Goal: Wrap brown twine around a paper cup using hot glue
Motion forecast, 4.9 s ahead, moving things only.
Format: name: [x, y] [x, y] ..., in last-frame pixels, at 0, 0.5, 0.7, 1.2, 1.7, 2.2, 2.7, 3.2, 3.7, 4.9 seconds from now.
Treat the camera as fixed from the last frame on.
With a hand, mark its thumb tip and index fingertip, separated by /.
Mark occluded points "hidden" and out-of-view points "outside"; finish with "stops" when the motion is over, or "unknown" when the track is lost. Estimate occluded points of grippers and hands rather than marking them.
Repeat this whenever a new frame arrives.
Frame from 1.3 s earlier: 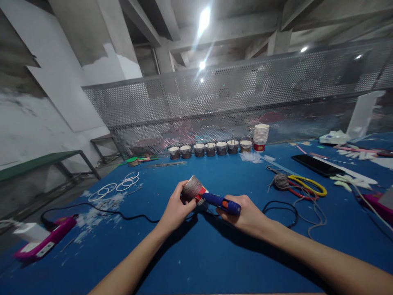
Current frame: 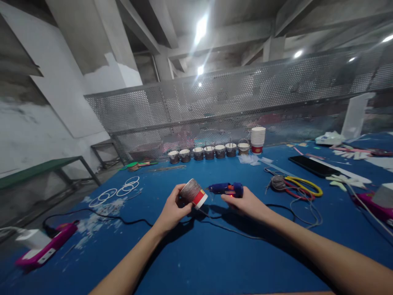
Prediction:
twine-wrapped red paper cup: [194, 193] [196, 193] [192, 190] [199, 195] [189, 186] [193, 192] [194, 197] [196, 199] stops
left hand: [193, 203]/[191, 189] [195, 202]/[194, 189] [192, 199]/[190, 186] [196, 207]/[199, 195] [191, 195]/[188, 186] [194, 199]/[191, 188] [198, 204]/[195, 194] [200, 208]/[198, 196] [197, 206]/[196, 197] [194, 204]/[194, 198]

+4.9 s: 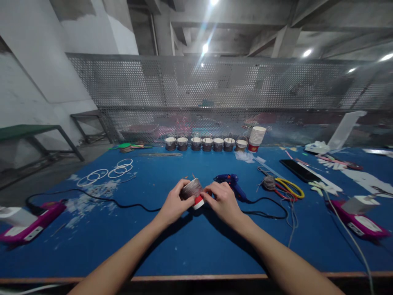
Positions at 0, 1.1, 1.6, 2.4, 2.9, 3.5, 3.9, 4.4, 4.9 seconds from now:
twine-wrapped red paper cup: [193, 193] [194, 191] [196, 184] [190, 180] [189, 180] [190, 185] stops
blue hot glue gun: [230, 182] [230, 182] [230, 182] [230, 182] [230, 182] [220, 187] [216, 198] stops
left hand: [194, 197]/[194, 190] [188, 189]/[186, 191] [196, 194]/[197, 186] [192, 188]/[192, 185] [190, 186]/[188, 182] [191, 191]/[191, 186] [193, 193]/[194, 183] stops
right hand: [202, 191]/[203, 196] [198, 198]/[200, 183] [200, 196]/[202, 180] [202, 196]/[199, 197] [237, 178]/[236, 170] [216, 192]/[221, 196] [213, 202]/[215, 205] stops

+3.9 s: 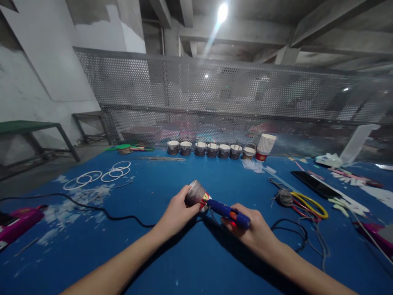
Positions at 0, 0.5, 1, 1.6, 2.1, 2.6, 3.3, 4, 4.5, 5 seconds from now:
blue hot glue gun: [230, 214] [230, 216] [230, 217] [231, 218] [233, 215] [234, 216] [232, 217] [237, 211] [242, 204] [239, 191]
right hand: [226, 219]/[228, 223] [225, 221]/[227, 225] [227, 221]/[229, 224] [229, 222]/[231, 226] [230, 221]/[233, 225] [231, 221]/[234, 227] [228, 222]/[232, 228] [232, 214]/[241, 223] [234, 209]/[244, 218] [236, 193]/[237, 197]

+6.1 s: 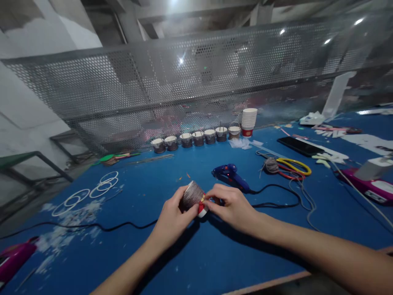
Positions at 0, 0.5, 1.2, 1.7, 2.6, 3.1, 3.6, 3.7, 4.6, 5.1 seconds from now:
twine-wrapped red paper cup: [195, 197] [197, 201] [197, 201] [197, 200] [199, 201] [197, 199] [196, 199] [197, 199] [197, 195] [192, 187]
left hand: [196, 204]/[198, 193] [197, 207]/[200, 195] [198, 207]/[201, 195] [195, 203]/[198, 196] [193, 204]/[193, 206] [199, 207]/[195, 205] [199, 206]/[197, 207] [200, 208]/[197, 207] [198, 205]/[197, 204] [193, 197]/[191, 190]
right hand: [205, 202]/[203, 204] [207, 201]/[207, 205] [209, 202]/[209, 204] [208, 200]/[209, 203] [208, 200]/[210, 204] [207, 200]/[209, 204] [207, 204]/[207, 207] [206, 204]/[207, 206] [207, 200]/[210, 203] [205, 214]/[205, 215]

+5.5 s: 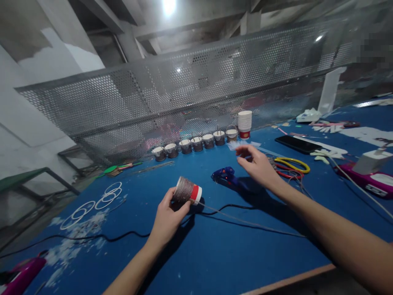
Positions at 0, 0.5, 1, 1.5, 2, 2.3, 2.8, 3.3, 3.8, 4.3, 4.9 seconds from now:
blue hot glue gun: [227, 176] [225, 176] [214, 200] [214, 201] [215, 198] [217, 195] [218, 194] [219, 187] [222, 178] [225, 177] [229, 175]
right hand: [238, 162]/[233, 158] [223, 184]/[222, 185] [210, 208]/[219, 210] [212, 210]/[217, 211] [212, 205]/[219, 208] [212, 202]/[220, 206] [212, 200]/[219, 205] [213, 197]/[213, 201] [216, 183]/[225, 196] unknown

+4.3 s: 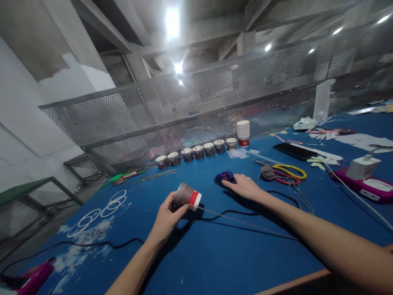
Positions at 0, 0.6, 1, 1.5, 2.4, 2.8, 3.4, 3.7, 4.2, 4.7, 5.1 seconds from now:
twine-wrapped red paper cup: [187, 197] [186, 196] [191, 205] [193, 208] [192, 208] [192, 208] [193, 209] [193, 210] [192, 210] [197, 203] [195, 204]
left hand: [188, 203]/[186, 196] [189, 207]/[185, 197] [193, 212]/[194, 201] [193, 216]/[195, 203] [194, 214]/[195, 206] [195, 212]/[193, 208] [192, 211]/[193, 209] [191, 210]/[193, 209] [182, 205]/[186, 212] [190, 208]/[194, 196] [194, 212]/[192, 199]

